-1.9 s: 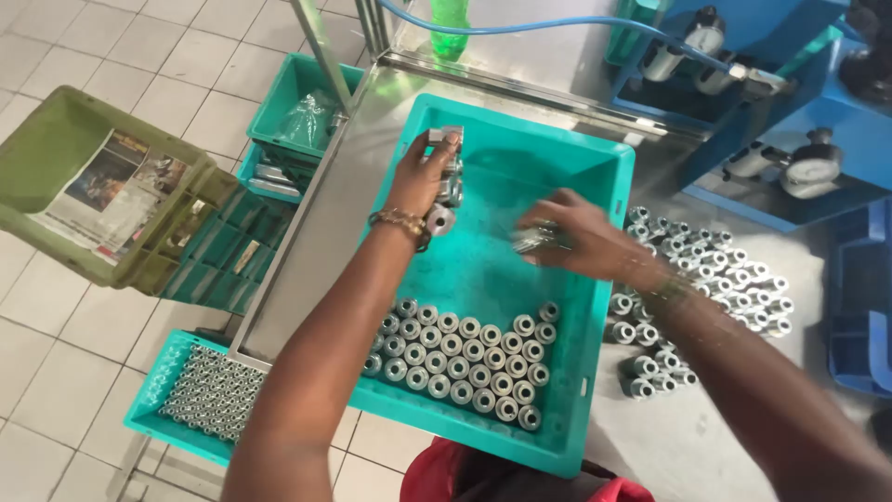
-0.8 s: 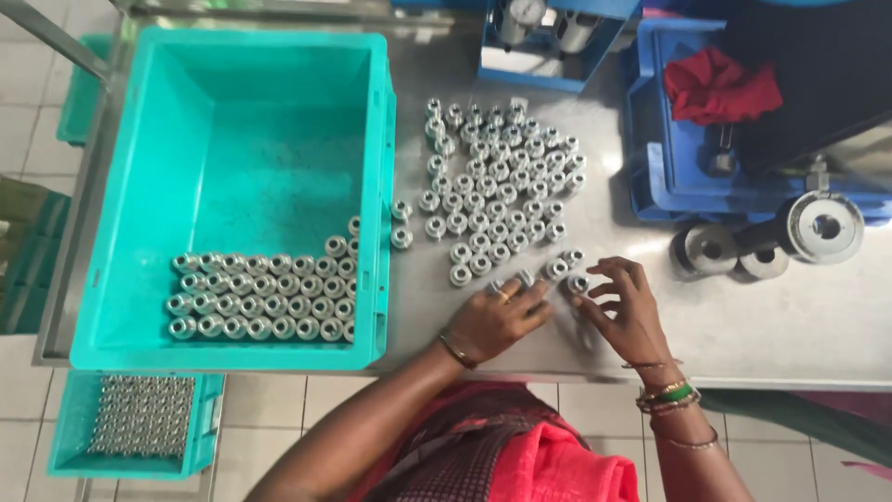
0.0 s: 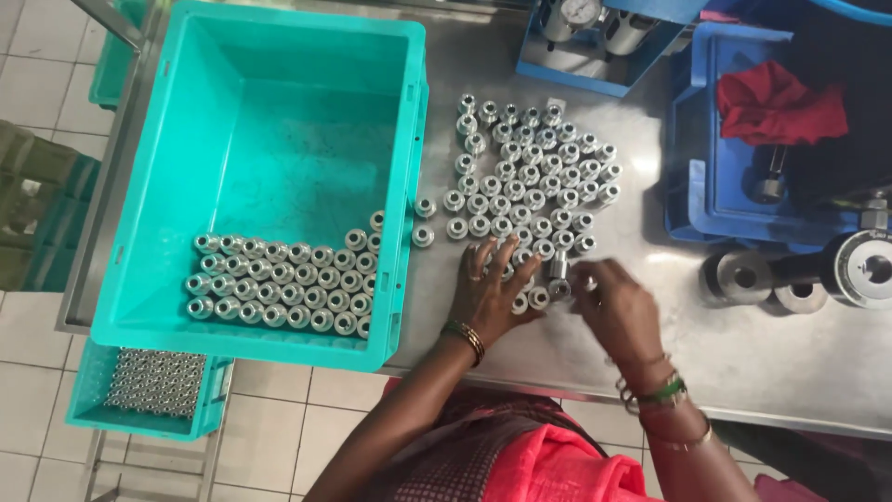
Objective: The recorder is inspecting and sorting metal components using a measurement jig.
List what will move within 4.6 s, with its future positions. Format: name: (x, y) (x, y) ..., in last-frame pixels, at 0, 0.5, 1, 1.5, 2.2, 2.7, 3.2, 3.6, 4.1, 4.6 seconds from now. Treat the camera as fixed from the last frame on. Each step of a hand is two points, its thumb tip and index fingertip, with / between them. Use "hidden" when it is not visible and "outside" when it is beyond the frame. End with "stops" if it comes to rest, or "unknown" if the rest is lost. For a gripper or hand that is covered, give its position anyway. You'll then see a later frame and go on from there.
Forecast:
small handful of steel fittings: (576, 282) (558, 266) (559, 271) (548, 274) (559, 271) hidden hidden hidden hidden hidden
handful of steel fittings: hidden hidden hidden hidden (345, 220) (339, 226) (350, 204) (330, 180) (486, 324) (507, 308)
left hand: (541, 314)/(537, 257) (407, 264)/(388, 231) (371, 251)/(389, 200) (344, 245)/(379, 227) (335, 243)/(363, 270) (303, 252)/(338, 267) (355, 229)/(367, 209) (348, 184)/(352, 162) (502, 351)/(513, 323) (321, 201)/(294, 187)
right hand: (564, 289)/(570, 274) (548, 271)/(555, 250) (542, 270)/(557, 253) (510, 291)/(537, 248) (437, 208)/(423, 184) (487, 257)/(492, 233) (477, 240)/(488, 230) (512, 262)/(528, 235) (558, 314)/(577, 266) (541, 266)/(558, 250)

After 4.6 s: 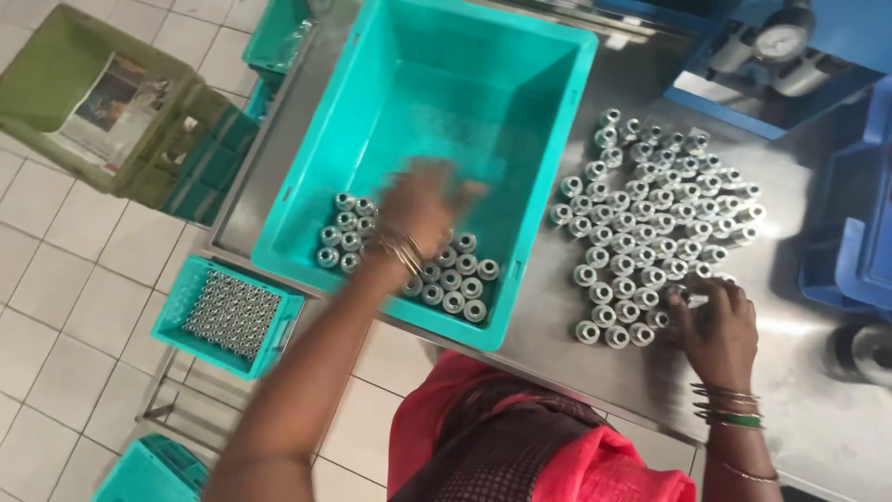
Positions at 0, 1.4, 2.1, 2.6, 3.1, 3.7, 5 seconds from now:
handful of steel fittings: hidden (436, 202) (469, 222) (474, 191) (570, 284) (566, 315) (576, 296)
left hand: (485, 191)/(452, 173) (421, 238)/(466, 186) (469, 241)/(495, 235) (484, 207)/(491, 182) (597, 274)/(612, 248) (599, 341)/(583, 299) (444, 276)/(483, 276)

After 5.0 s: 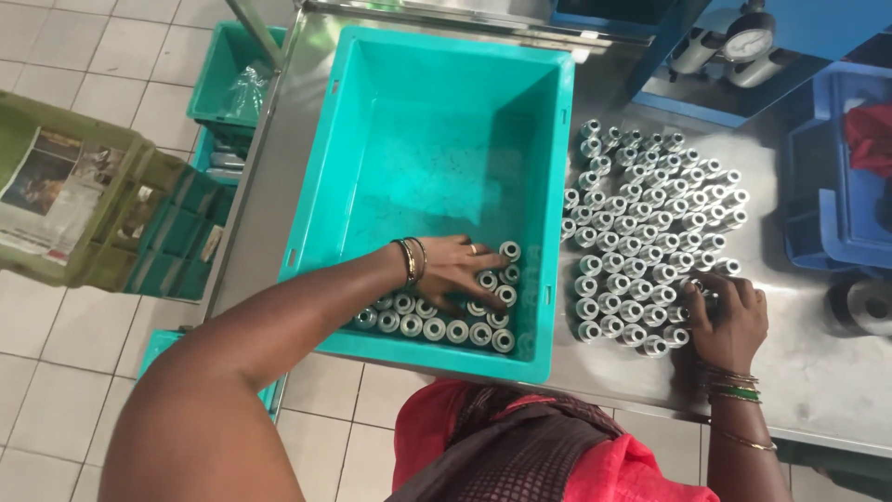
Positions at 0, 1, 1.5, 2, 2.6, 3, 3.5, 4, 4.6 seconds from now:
handful of steel fittings: (474, 283) (473, 220) (473, 217) (479, 225) (634, 306) (756, 380) (742, 333) stops
left hand: (460, 311)/(502, 305) (474, 266)/(498, 236) (487, 254)/(502, 221) (488, 252)/(503, 239) (665, 323)/(660, 285) (766, 397)/(798, 398) (718, 317)/(730, 284) (419, 268)/(371, 250) (439, 257)/(408, 217)
right hand: (689, 287)/(700, 285) (690, 284)/(701, 281) (690, 283)/(702, 281) (693, 283)/(703, 282) (772, 303)/(770, 298) (862, 370)/(857, 360) (706, 373)/(785, 316) (735, 297)/(753, 266) (521, 347)/(506, 324)

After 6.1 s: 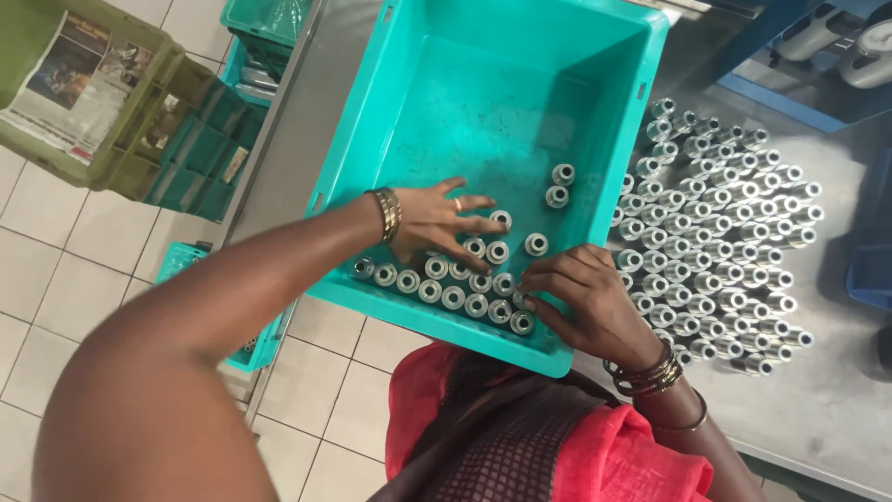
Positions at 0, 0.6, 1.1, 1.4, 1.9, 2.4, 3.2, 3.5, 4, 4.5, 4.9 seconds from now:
handful of steel fittings: (467, 247) (493, 234) (491, 224) (557, 232) (732, 402) (749, 384) stops
handful of steel fittings: hidden hidden hidden hidden hidden hidden hidden hidden (535, 227) (525, 237) (523, 248)
left hand: (419, 265)/(499, 266) (493, 270)/(519, 262) (493, 258)/(516, 241) (583, 260)/(593, 221) (739, 438)/(766, 424) (679, 303)/(704, 289) (507, 280)/(511, 233) (509, 223)/(520, 168) (548, 220)/(551, 190) (506, 278)/(554, 238) (497, 287)/(539, 275)
right hand: (531, 306)/(525, 289) (531, 302)/(529, 285) (650, 324)/(651, 299) (806, 379)/(819, 362) (867, 444)/(881, 424) (844, 385)/(850, 372) (548, 334)/(537, 315) (552, 333)/(541, 315) (554, 338)/(542, 323) stops

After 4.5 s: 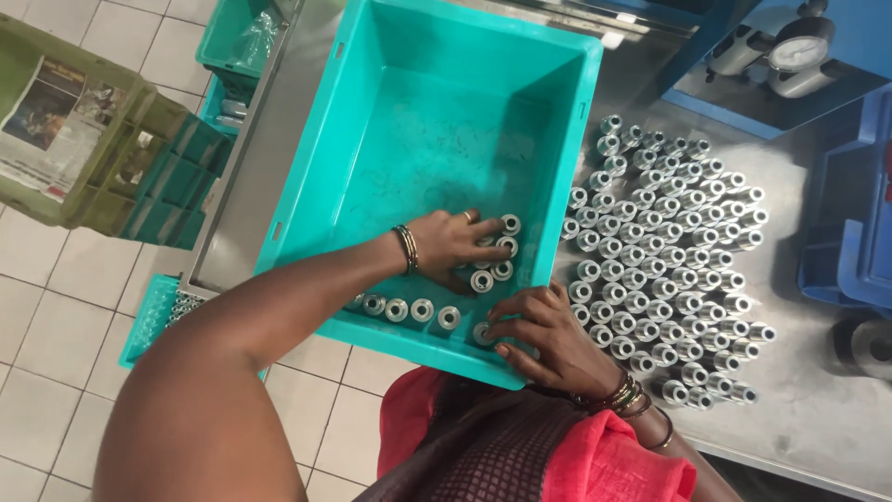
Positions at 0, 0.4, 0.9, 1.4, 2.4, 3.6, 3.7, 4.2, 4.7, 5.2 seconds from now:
handful of steel fittings: (484, 257) (481, 267) (474, 283) (472, 263) (799, 333) (776, 360) stops
handful of steel fittings: hidden hidden hidden hidden hidden hidden hidden (453, 295) (488, 280) (467, 274)
left hand: (467, 298)/(509, 256) (457, 307)/(495, 293) (455, 316)/(493, 318) (467, 303)/(493, 278) (801, 389)/(834, 351) (402, 282)/(351, 255) (407, 280)/(356, 263) (438, 297)/(447, 254) (478, 308)/(508, 302) (452, 305)/(491, 295)
right hand: (502, 351)/(490, 337) (504, 354)/(493, 341) (506, 355)/(492, 340) (507, 356)/(495, 342) (866, 448)/(891, 441) (651, 297)/(659, 273) (563, 328)/(563, 293) (504, 336)/(497, 308) stops

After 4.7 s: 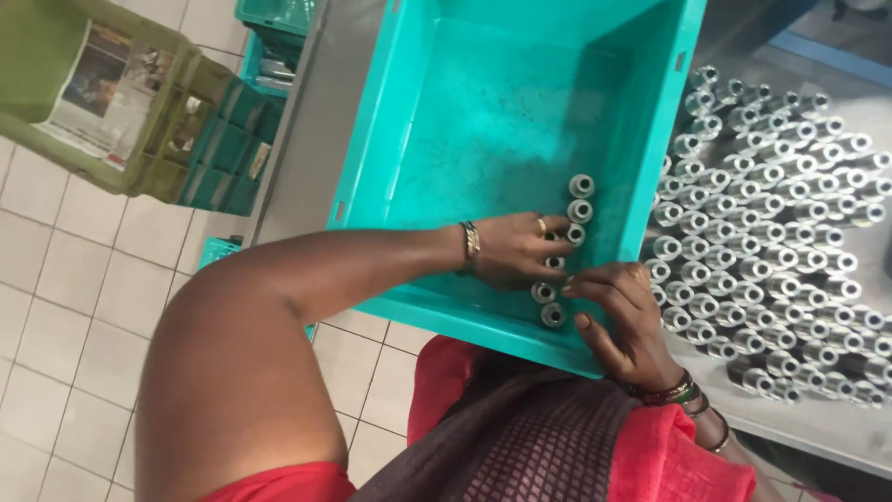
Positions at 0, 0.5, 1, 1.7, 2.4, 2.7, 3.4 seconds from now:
handful of steel fittings: (546, 254) (525, 247) (526, 242) (525, 213) (724, 388) (696, 362) hidden
left hand: (534, 282)/(569, 278) (507, 279)/(550, 271) (518, 267)/(555, 242) (528, 236)/(544, 214) (741, 429)/(759, 403) (704, 400)/(719, 378) (699, 379)/(719, 351)
right hand: (580, 319)/(573, 290) (575, 316)/(566, 289) (596, 295)/(579, 268) (606, 283)/(617, 245) outside (887, 411)/outside (853, 358)/(881, 350)

